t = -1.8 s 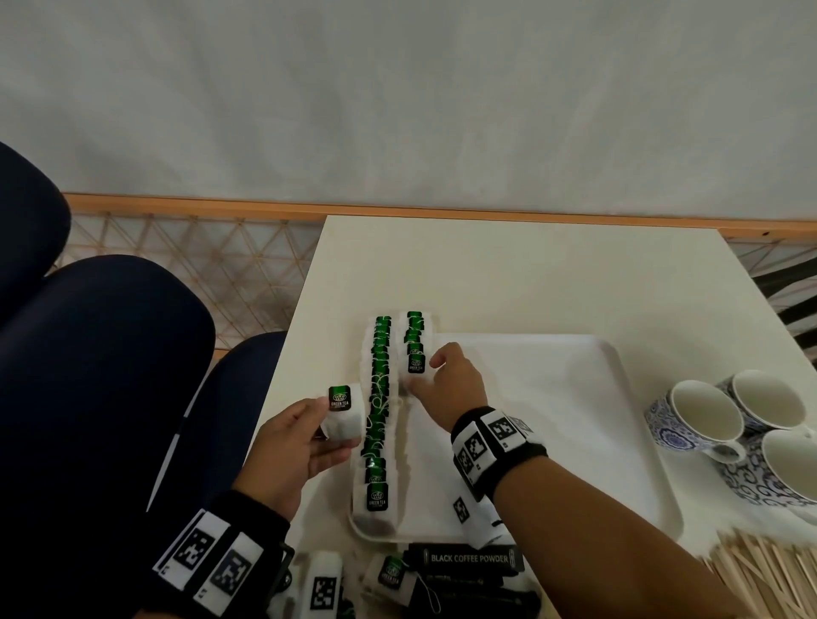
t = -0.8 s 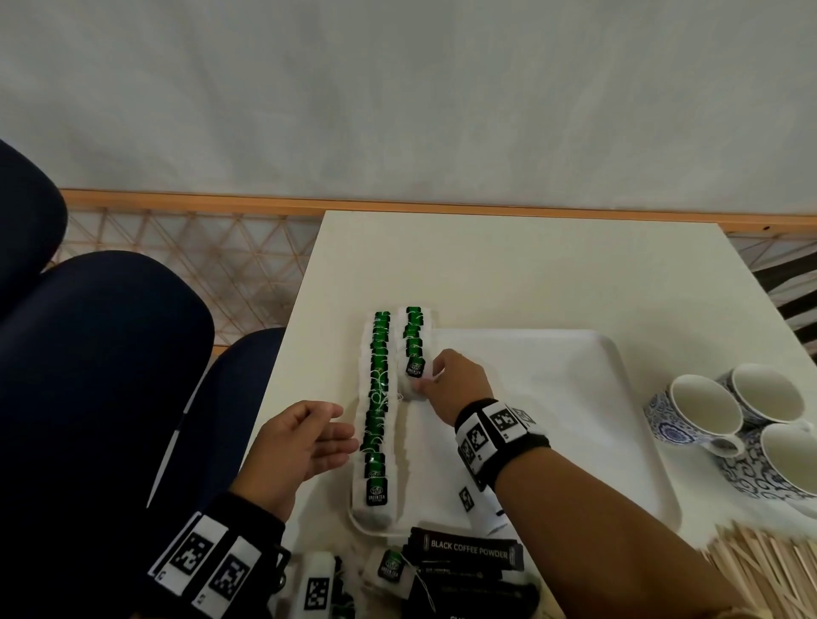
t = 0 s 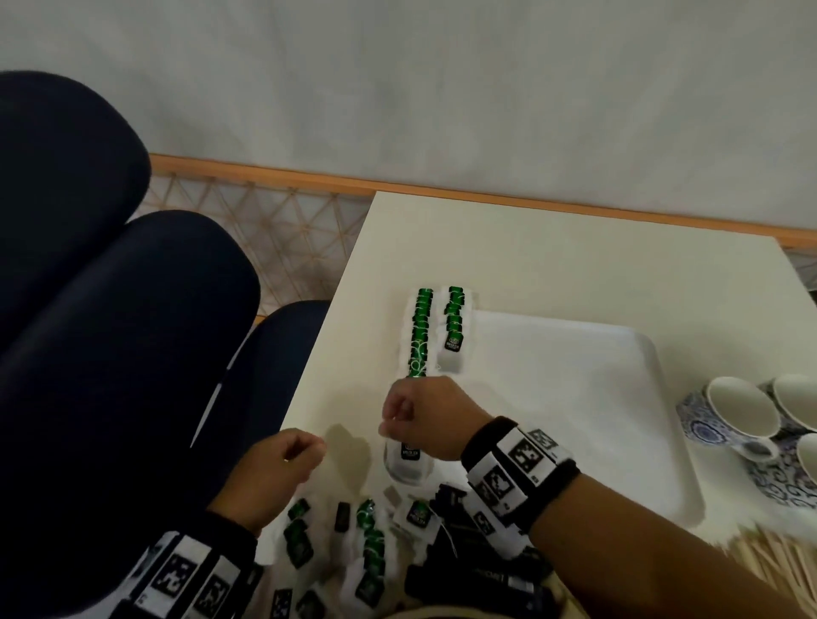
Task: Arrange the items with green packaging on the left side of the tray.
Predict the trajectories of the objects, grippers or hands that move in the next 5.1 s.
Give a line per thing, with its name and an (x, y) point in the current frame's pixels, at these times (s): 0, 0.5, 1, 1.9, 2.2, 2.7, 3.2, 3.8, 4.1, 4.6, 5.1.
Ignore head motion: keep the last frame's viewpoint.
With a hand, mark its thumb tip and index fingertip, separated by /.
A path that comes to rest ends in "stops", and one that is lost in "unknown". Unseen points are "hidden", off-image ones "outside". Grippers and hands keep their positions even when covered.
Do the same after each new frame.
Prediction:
bunch of green-tagged tea bags: (370, 558) (368, 566) (372, 560) (369, 579) (375, 552) (372, 448) (379, 390) (367, 375) (371, 378) (373, 383) (376, 372)
green-tagged tea bag: hidden hidden hidden hidden hidden hidden (407, 402) (467, 364) (455, 355) (451, 357) (452, 348)
left hand: (322, 449)/(325, 455) (326, 577)/(325, 504) (332, 553)/(323, 543) (336, 555)/(327, 553) (338, 513)/(345, 525) (367, 464)/(385, 435) (406, 406)/(398, 379) (368, 374)/(380, 360) (372, 376)/(385, 362) (376, 380)/(389, 366) (402, 391)/(404, 364)
right hand: (381, 427)/(390, 421) (360, 569)/(371, 500) (373, 566)/(380, 513) (374, 559)/(374, 541) (379, 561)/(384, 543) (373, 438)/(382, 428) (397, 423)/(414, 394) (470, 363)/(476, 368) (459, 351)/(472, 366) (444, 370)/(472, 356) (409, 386)/(423, 393)

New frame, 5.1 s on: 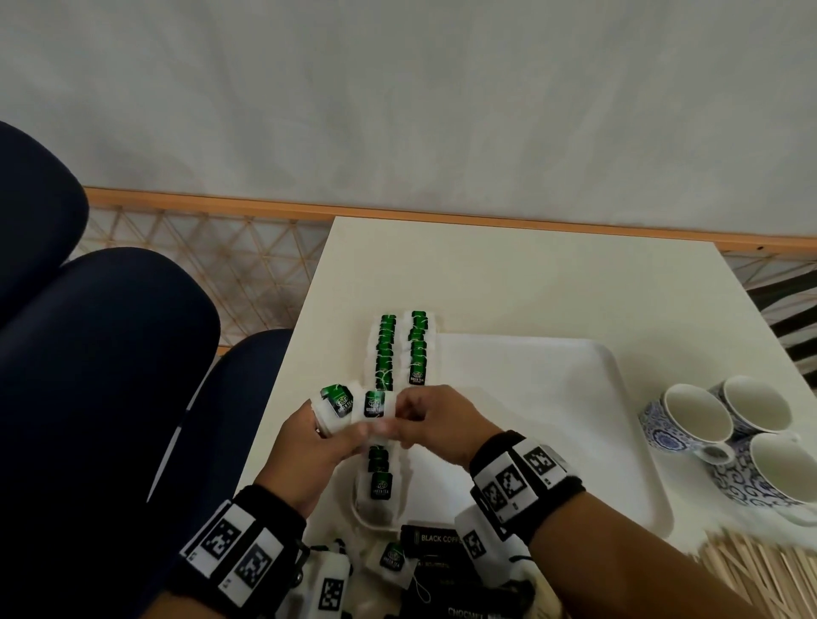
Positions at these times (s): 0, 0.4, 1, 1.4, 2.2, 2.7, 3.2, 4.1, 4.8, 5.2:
green-tagged tea bag: (375, 408) (431, 396) (415, 386) (416, 377) hidden hidden hidden hidden hidden hidden
green-tagged tea bag: hidden hidden hidden (385, 413) (413, 398) hidden hidden hidden hidden hidden
green-tagged tea bag: hidden hidden hidden hidden hidden (362, 423) (405, 418) (417, 407) hidden hidden
left hand: (366, 428)/(367, 400) (346, 417)/(356, 398) (353, 430)/(356, 404) (361, 427)/(363, 407) (344, 428)/(356, 413) (358, 436)/(362, 416) (341, 420)/(348, 410) (345, 426)/(356, 413) (356, 432)/(365, 432) (348, 433)/(351, 445)
right hand: (373, 423)/(389, 428) (431, 400)/(446, 415) (411, 387)/(440, 384) (384, 416)/(400, 425) (412, 396)/(434, 404) (368, 413)/(381, 417) (403, 420)/(412, 423) (407, 424)/(436, 406) (396, 427)/(416, 439) (414, 418)/(440, 425)

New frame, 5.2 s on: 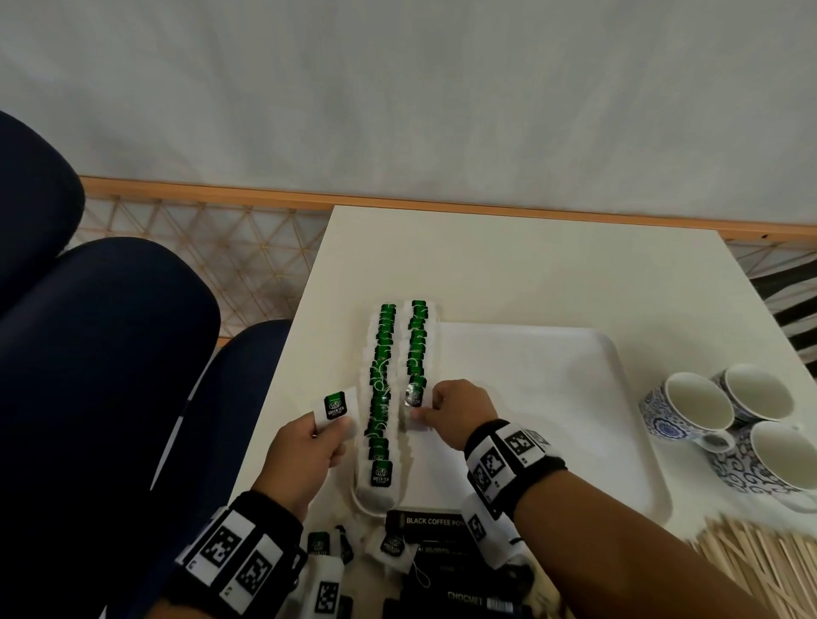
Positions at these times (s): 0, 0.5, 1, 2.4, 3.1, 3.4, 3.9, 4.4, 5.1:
green-tagged tea bag: (334, 411) (353, 418) (389, 433) (415, 411) (412, 415) (412, 415) (412, 415) (412, 415) hidden
green-tagged tea bag: (391, 548) (391, 548) (391, 548) (391, 548) (319, 548) (324, 568) (320, 514) (425, 441) (414, 422)
green-tagged tea bag: hidden hidden hidden (347, 546) (350, 546) (351, 546) (354, 546) (344, 512) (340, 503)
green-tagged tea bag: hidden hidden hidden (317, 551) hidden hidden hidden (349, 484) (345, 477)
left hand: (348, 422)/(351, 433) (354, 421)/(365, 424) (376, 443)/(373, 456) (323, 447)/(327, 456) (310, 569)/(305, 532) (321, 588)/(301, 577) (343, 577)/(347, 528) (341, 516)/(337, 515) (334, 505)/(330, 504)
right hand: (414, 407)/(440, 414) (393, 389)/(411, 407) (392, 425)/(411, 437) (402, 430)/(437, 395) (317, 572)/(318, 503) (325, 566)/(334, 550) (328, 509)/(344, 507) (429, 444)/(443, 442) (414, 412)/(431, 419)

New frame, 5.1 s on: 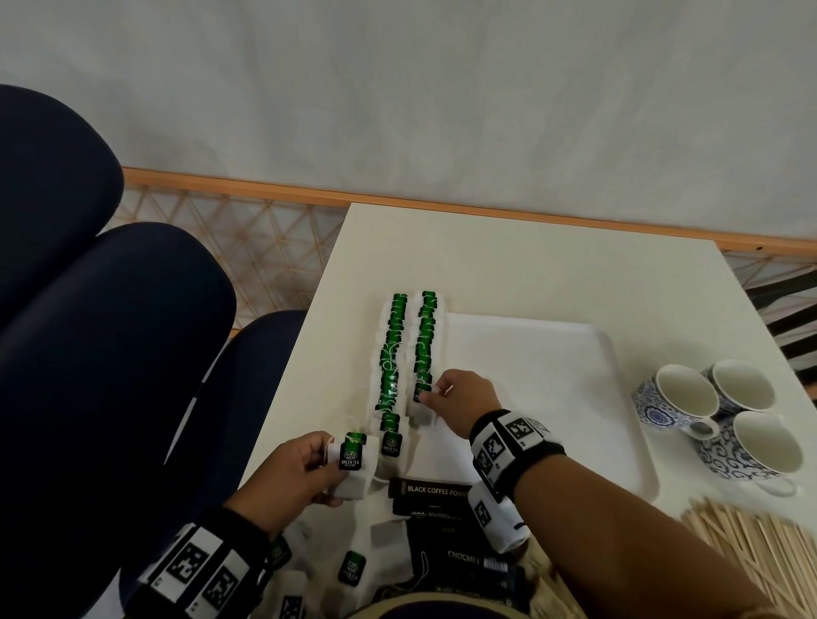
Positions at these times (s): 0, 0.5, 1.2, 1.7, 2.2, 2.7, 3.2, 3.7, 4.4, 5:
green-tagged tea bag: (352, 466) (356, 462) (376, 432) (394, 451) (424, 410) (421, 409) hidden hidden hidden hidden
green-tagged tea bag: (357, 443) (359, 437) (358, 420) (354, 431) (346, 431) (347, 432) (374, 431) (426, 423) (420, 415) (421, 415)
left hand: (348, 467)/(344, 466) (353, 461)/(351, 463) (366, 443)/(350, 444) (345, 416)/(335, 440) (334, 416)/(329, 439) (337, 418)/(331, 443) (363, 418)/(362, 440) (346, 425)/(352, 438) (338, 429)/(347, 441) (303, 475)/(297, 472)
right hand: (422, 391)/(438, 398) (415, 426)/(441, 391) (371, 453)/(387, 442) (405, 453)/(414, 444) (438, 426)/(437, 416) (428, 414)/(442, 430) (377, 427)/(390, 426) (429, 421)/(459, 427) (416, 436)/(431, 424) (386, 455)/(401, 453)

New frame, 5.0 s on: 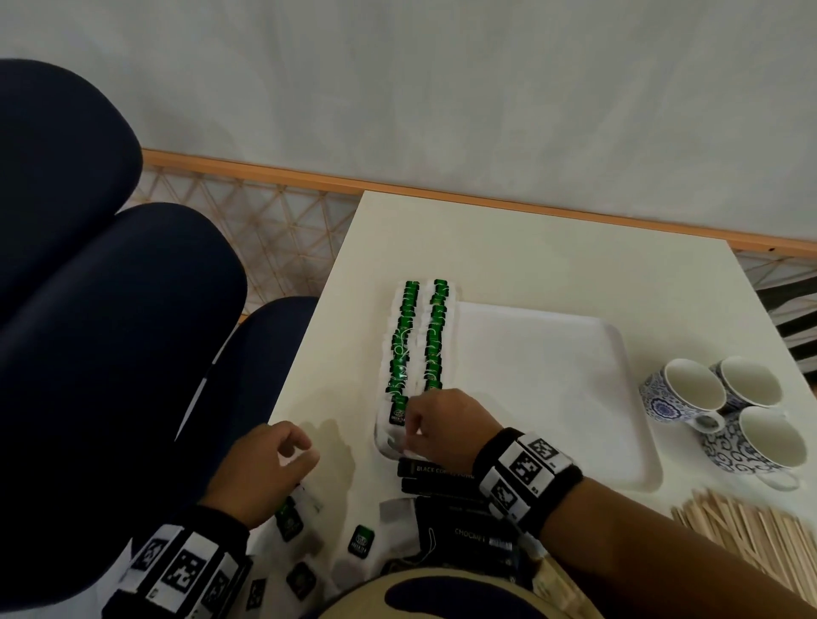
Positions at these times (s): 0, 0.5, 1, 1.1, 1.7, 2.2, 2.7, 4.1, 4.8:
green-tagged tea bag: (291, 523) (296, 517) (325, 501) (331, 493) (378, 469) (389, 481) (441, 410) (436, 398) hidden
green-tagged tea bag: hidden hidden hidden hidden (377, 438) (384, 455) (389, 471) (390, 444) (431, 419)
left hand: (316, 452)/(310, 449) (309, 535)/(292, 491) (340, 519)/(320, 510) (346, 505)/(325, 502) (365, 467)/(374, 446) (389, 480)/(381, 472) (374, 467)/(362, 458) (382, 448)/(362, 445) (382, 469)/(355, 473)
right hand: (397, 436)/(412, 434) (382, 536)/(381, 514) (335, 533)/(342, 482) (336, 517)/(344, 479) (380, 474)/(390, 417) (390, 486)/(397, 475) (443, 404)/(452, 414) (395, 448)/(402, 446) (437, 414)/(452, 424)

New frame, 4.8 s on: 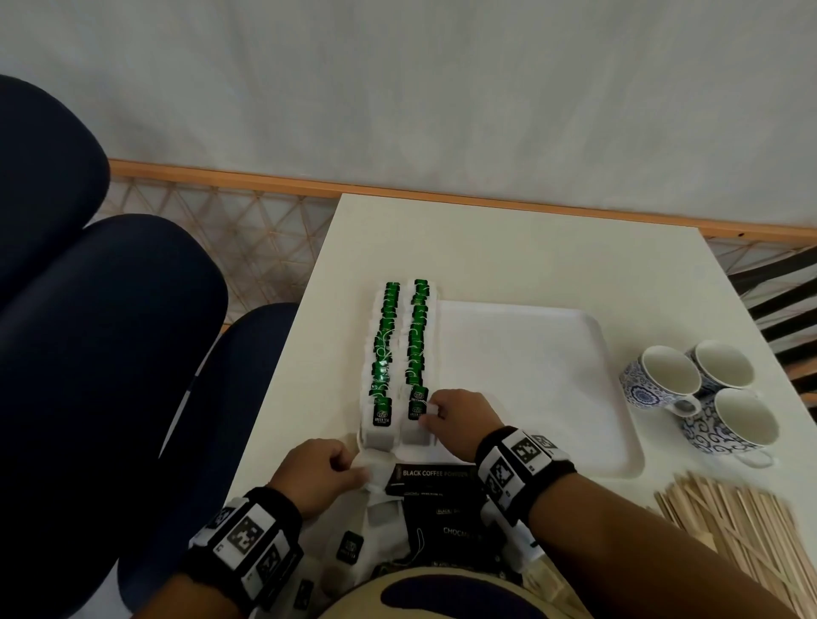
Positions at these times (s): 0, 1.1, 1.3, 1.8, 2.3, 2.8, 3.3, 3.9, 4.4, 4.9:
green-tagged tea bag: (371, 472) (380, 417) (401, 411) (418, 425) (417, 423) (416, 419) (416, 416) hidden hidden hidden
green-tagged tea bag: hidden hidden hidden (297, 509) (297, 509) (302, 512) (353, 478) (414, 430) (415, 435) (419, 435)
left hand: (369, 472)/(341, 478) (359, 428)/(369, 410) (364, 437)/(374, 413) (322, 440)/(336, 428) (299, 482)/(292, 454) (309, 512)/(285, 503) (343, 499)/(342, 491) (325, 468)/(326, 465) (333, 468)/(335, 467) (344, 465)/(345, 467)
right hand: (422, 413)/(437, 423) (386, 400)/(397, 431) (406, 411)/(423, 424) (426, 419)/(440, 429) (407, 437)/(434, 414) (361, 477)/(374, 464) (353, 485)/(352, 469) (417, 430)/(436, 439) (417, 437)/(423, 436) (408, 439)/(433, 445)

